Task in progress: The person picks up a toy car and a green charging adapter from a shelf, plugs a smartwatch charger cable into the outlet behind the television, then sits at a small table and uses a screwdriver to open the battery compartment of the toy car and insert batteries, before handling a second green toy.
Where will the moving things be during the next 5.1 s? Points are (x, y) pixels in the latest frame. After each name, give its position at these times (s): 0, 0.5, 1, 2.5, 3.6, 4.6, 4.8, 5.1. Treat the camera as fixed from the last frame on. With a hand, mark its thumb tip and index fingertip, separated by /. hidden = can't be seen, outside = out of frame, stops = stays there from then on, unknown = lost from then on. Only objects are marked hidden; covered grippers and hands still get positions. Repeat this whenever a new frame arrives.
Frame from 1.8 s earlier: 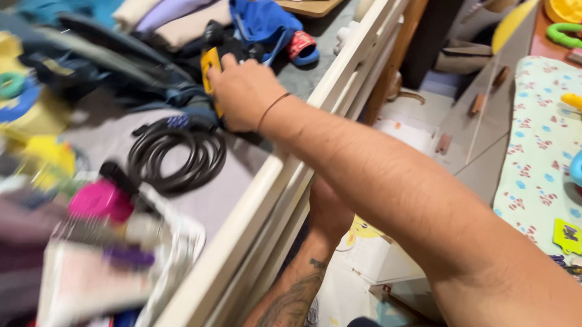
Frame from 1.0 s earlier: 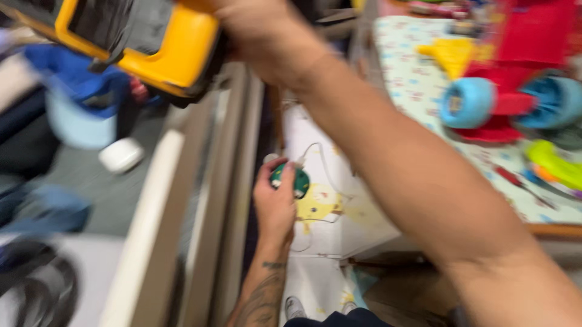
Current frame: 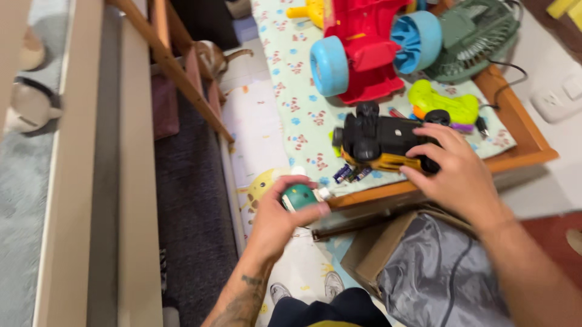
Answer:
yellow and black toy car: (387, 141) (399, 157) (399, 157) hidden hidden hidden hidden hidden
green charging adapter with white cable: (300, 199) (366, 282) outside hidden outside hidden hidden hidden
left hand: (326, 211)/(313, 185) (396, 321)/(374, 264) outside unknown
right hand: (405, 169)/(414, 156) (383, 288)/(370, 258) outside unknown

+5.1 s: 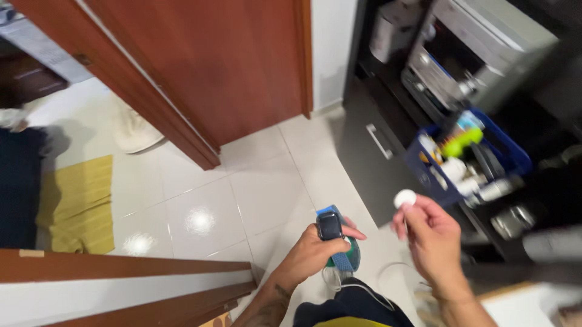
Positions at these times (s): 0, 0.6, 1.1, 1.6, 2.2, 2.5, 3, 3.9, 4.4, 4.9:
green charging adapter with white cable: (344, 256) (268, 178) (222, 130) (142, 101) (47, 115) (17, 103) outside (18, 2) outside outside
smartwatch with blue strap: (330, 226) (327, 156) (242, 89) (109, 70) outside outside outside outside stops
left hand: (344, 248)/(359, 242) (341, 176)/(336, 160) (227, 108)/(235, 115) (125, 84)/(136, 84) (1, 113)/(12, 110) outside outside outside/(0, 1) stops
right hand: (403, 210)/(395, 204) (337, 176)/(339, 172) (252, 101)/(251, 105) (138, 80)/(126, 67) (50, 123)/(42, 113) (11, 101)/(18, 105) outside (9, 2)/(24, 6) outside outside

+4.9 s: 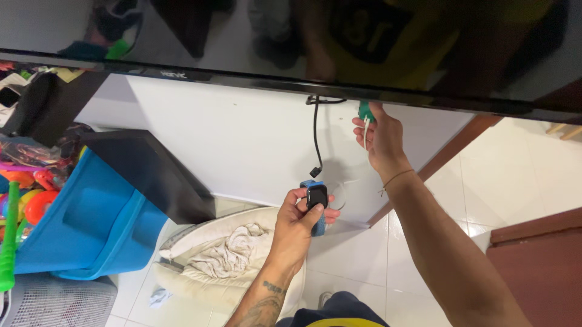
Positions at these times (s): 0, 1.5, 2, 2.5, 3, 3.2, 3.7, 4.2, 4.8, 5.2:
smartwatch with blue strap: (316, 198) (158, 187) (70, 152) (76, 99) (72, 104) (68, 103) (50, 101) (48, 96) stops
black power cord: (316, 138) (316, 138) (316, 138) (316, 138) (316, 138) (316, 138) (316, 138) (316, 138) (316, 138) (324, 129)
long black case: hidden (31, 108) (31, 108) (40, 99) (35, 101) (16, 99) (19, 103) (25, 107) (25, 107) hidden
left hand: (319, 206)/(315, 193) (149, 199)/(150, 184) (24, 172)/(15, 157) (38, 115)/(18, 112) (24, 120)/(0, 109) (13, 128)/outside (19, 130)/(5, 120) (21, 167)/(3, 158) (221, 214)/(224, 199) (306, 141)/(303, 132)
right hand: (372, 103)/(361, 114) (177, 229)/(161, 196) (56, 162)/(59, 157) (67, 102)/(69, 110) (58, 102)/(69, 107) (49, 101)/(68, 103) (40, 107)/(49, 106) (58, 130)/(52, 113) (304, 185)/(305, 182) (313, 137)/(321, 134)

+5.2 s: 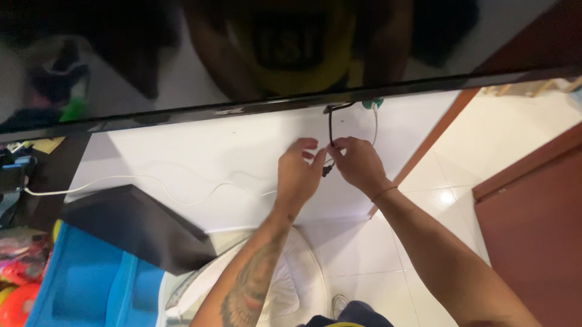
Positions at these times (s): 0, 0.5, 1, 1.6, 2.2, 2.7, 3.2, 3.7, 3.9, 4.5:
black power cord: (331, 136) (327, 133) (364, 136) hidden hidden hidden hidden (338, 109) (338, 109) hidden
left hand: (324, 151)/(317, 144) (322, 144)/(323, 140) (370, 146)/(361, 144) (323, 89)/(313, 54) (323, 93)/(318, 69) (302, 113)/(301, 113) (346, 195)/(343, 191) (448, 266)/(447, 247) (500, 268)/(500, 248) outside
right hand: (328, 146)/(332, 142) (341, 119)/(335, 119) (374, 164)/(369, 149) (384, 92)/(381, 91) (386, 89)/(389, 81) (393, 103)/(396, 94) (375, 193)/(371, 182) (468, 280)/(479, 259) (529, 276)/(541, 253) outside

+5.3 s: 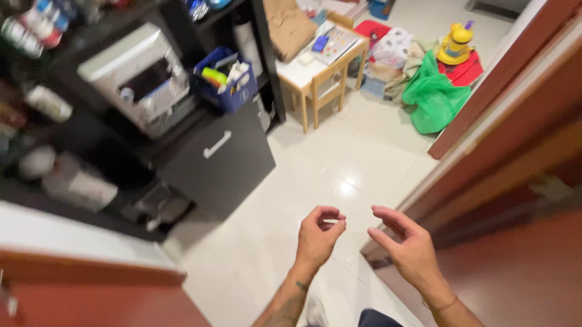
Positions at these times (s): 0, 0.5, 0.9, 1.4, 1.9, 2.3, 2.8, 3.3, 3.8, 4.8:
left hand: (343, 224)/(338, 215) (318, 124)/(316, 120) (346, 68)/(346, 66) (425, 54)/(430, 55) (566, 60)/(576, 60) outside outside outside outside outside
right hand: (372, 233)/(374, 213) (332, 124)/(337, 115) (365, 63)/(372, 59) (433, 69)/(447, 69) (581, 68)/outside outside outside outside outside outside

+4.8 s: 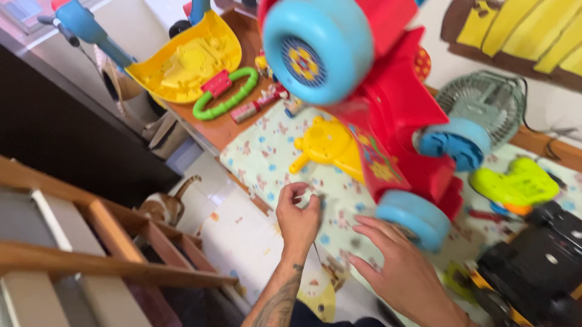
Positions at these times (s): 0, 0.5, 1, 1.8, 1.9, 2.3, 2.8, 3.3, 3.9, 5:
yellow and black toy car: (532, 272) (532, 272) (532, 272) (532, 272) (532, 272) (532, 272) (537, 256) (458, 271) (444, 260) (442, 257)
yellow plastic toy guitar: (329, 145) (322, 139) (303, 133) (301, 132) (302, 130) (314, 129) stops
red-handled screwdriver: (486, 215) (486, 215) (486, 215) (486, 215) (486, 215) (486, 215) (486, 215) (486, 215) (486, 215) outside
left hand: (313, 193)/(306, 184) (314, 165)/(308, 127) (296, 158)/(294, 125) (297, 169)/(284, 129) (296, 161)/(288, 128) (299, 153)/(294, 116) (373, 256)/(385, 245) (401, 288)/(434, 246) (403, 287)/(439, 259) (495, 285)/(460, 222)
right hand: (352, 260)/(356, 226) (329, 174)/(345, 144) (318, 153)/(329, 128) (305, 192)/(316, 174) (316, 198)/(328, 182) (339, 218)/(351, 207) (455, 256)/(550, 265) (417, 281)/(471, 277) (519, 301)/(531, 290) outside

